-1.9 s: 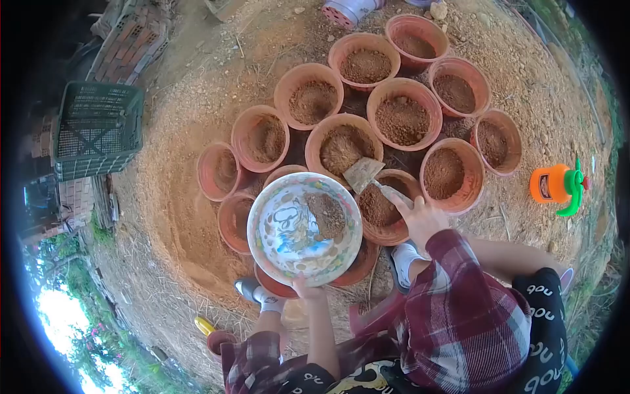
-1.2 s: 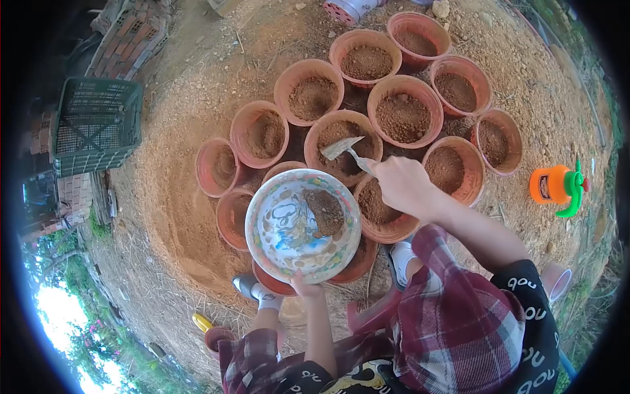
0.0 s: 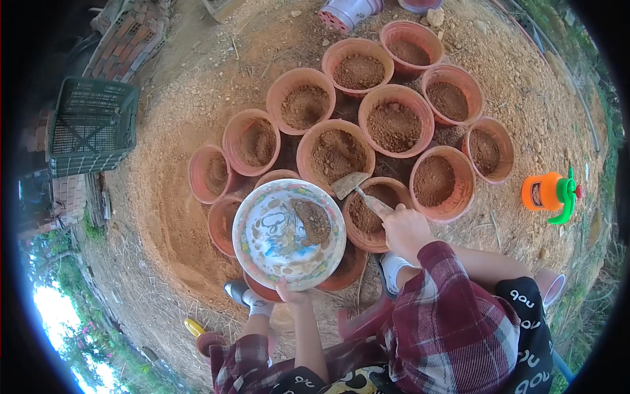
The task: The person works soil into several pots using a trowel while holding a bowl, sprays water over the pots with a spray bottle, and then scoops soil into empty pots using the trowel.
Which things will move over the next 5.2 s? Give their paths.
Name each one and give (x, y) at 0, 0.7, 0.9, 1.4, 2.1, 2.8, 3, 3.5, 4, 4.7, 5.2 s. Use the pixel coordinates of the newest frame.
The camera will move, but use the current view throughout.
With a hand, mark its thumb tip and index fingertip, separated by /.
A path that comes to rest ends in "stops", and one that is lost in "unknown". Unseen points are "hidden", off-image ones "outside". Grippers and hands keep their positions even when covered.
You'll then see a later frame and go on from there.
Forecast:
white patterned bowl: (289, 234) (290, 234) (290, 234) (291, 233) (282, 267) (285, 260) (292, 257) (297, 250) (293, 248) stops
metal hand trowel: (360, 192) (355, 174) (364, 170) (372, 168) (398, 267) (362, 249) (366, 243) (374, 236) (428, 228) (403, 245) (403, 251)
left hand: (280, 278)/(274, 261) (280, 277)/(274, 260) (282, 277)/(275, 261) (284, 277)/(272, 259) (281, 294)/(253, 283) (289, 289)/(252, 279) (292, 288)/(256, 273) (292, 283)/(256, 265) (286, 284)/(253, 268) stops
right hand: (396, 229)/(379, 202) (383, 207)/(370, 185) (397, 204)/(386, 180) (404, 202)/(398, 176) (441, 293)/(443, 275) (395, 263)/(381, 239) (402, 258)/(388, 236) (420, 256)/(401, 232) (461, 258)/(446, 234) (441, 270)/(424, 253) (432, 288)/(419, 262)

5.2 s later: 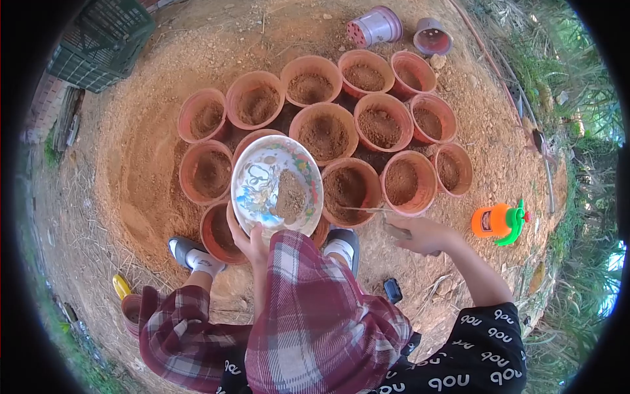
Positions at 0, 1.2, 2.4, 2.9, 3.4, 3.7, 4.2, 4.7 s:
metal hand trowel: (379, 213) (367, 193) (369, 206) (381, 208) (365, 230) (362, 210) (383, 210) (369, 207)
right hand: (403, 248)/(390, 228) (387, 219)/(379, 203) (386, 244)/(378, 222) (409, 233)/(403, 227) (381, 264)/(373, 245) (374, 244)/(371, 226) (400, 247)/(393, 229) (393, 233)/(386, 228)

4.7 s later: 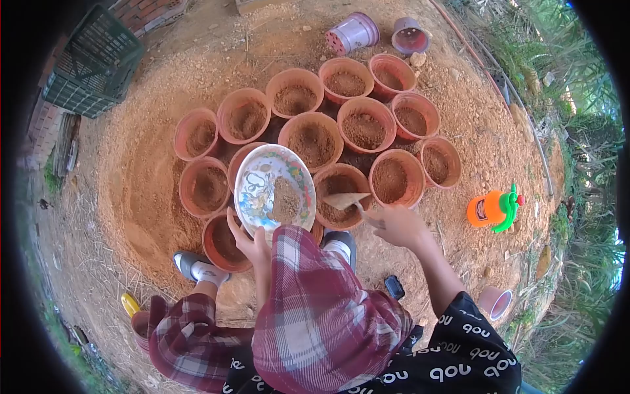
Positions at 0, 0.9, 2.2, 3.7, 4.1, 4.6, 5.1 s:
white patterned bowl: (275, 193) (275, 194) (277, 192) (283, 156) (296, 139) (292, 146) (291, 170)
metal hand trowel: (355, 204) (354, 221) (367, 220) (381, 168) (360, 151) (364, 158) (392, 111)
left hand: (259, 228)/(228, 208) (259, 227)/(229, 207) (263, 227)/(232, 206) (263, 186)/(238, 166) (282, 163)/(249, 141) (269, 174)/(248, 156) (269, 198)/(259, 189)
right hand: (381, 227)/(374, 223) (375, 247)/(366, 228) (392, 240)/(380, 227) (409, 180)/(404, 188) (388, 166)/(381, 169) (398, 177)/(383, 170) (420, 134)/(405, 125)

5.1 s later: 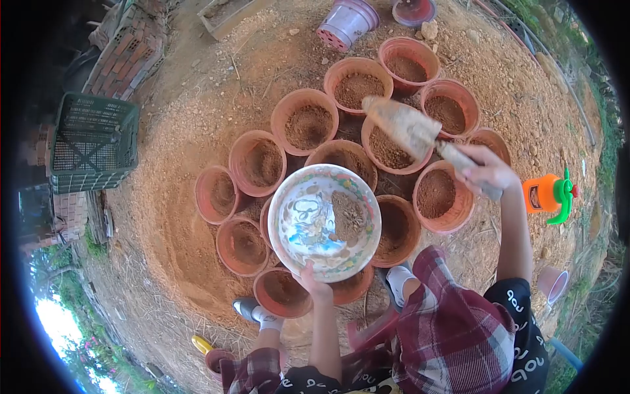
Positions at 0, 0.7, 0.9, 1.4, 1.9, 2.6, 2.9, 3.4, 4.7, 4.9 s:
metal hand trowel: (427, 140) (370, 74) (367, 80) (379, 107) (372, 88) (385, 103) (381, 78) (382, 89) (380, 84) (391, 84)
right hand: (468, 173)/(446, 151) (392, 93)/(386, 85) (402, 91)/(398, 88) (400, 133)/(395, 125) (401, 96)/(394, 91) (410, 124)/(406, 120) (403, 98)/(397, 96) (403, 90)/(394, 86) (407, 97)/(402, 91) (415, 92)/(414, 87)

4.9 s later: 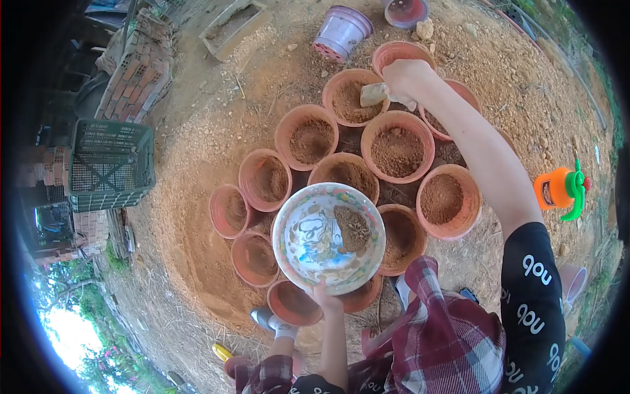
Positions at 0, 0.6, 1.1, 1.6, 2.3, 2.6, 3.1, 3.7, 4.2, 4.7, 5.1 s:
metal hand trowel: (380, 94) (368, 92) (376, 117) (382, 120) (426, 189) (420, 221) (412, 223) (460, 174) (458, 164) (416, 141) (424, 169)
left hand: (321, 283)/(308, 269) (321, 283)/(302, 267) (322, 282)/(309, 267) (322, 281)/(309, 265) (326, 280)/(302, 265) (334, 279)/(298, 259) (332, 278)/(300, 259) (326, 279)/(301, 264) stops
right hand: (404, 99)/(404, 93) (405, 104)/(396, 100) (398, 137)/(390, 131) (410, 139)/(392, 129) (472, 219)/(455, 191) (459, 245)/(443, 219) (455, 240)/(435, 222) (499, 208)/(483, 183) (486, 198)/(474, 170) (451, 154)/(439, 153) (455, 185)/(445, 177)

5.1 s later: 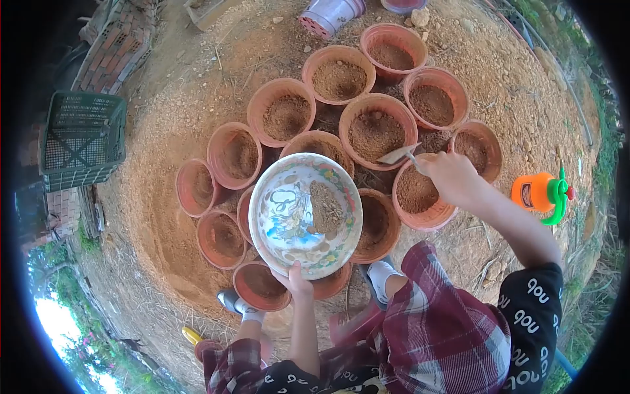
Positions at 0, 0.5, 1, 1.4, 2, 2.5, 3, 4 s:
metal hand trowel: (407, 155) (411, 164) (399, 122) (417, 139) (412, 164) (405, 122) (415, 138) (386, 131)
right hand: (438, 175)/(428, 165) (440, 210)/(430, 175) (439, 153)/(419, 138) (464, 155)/(447, 150) (453, 196)/(431, 172) (432, 158)/(415, 138) (459, 162)/(441, 151) (432, 152)/(407, 146)

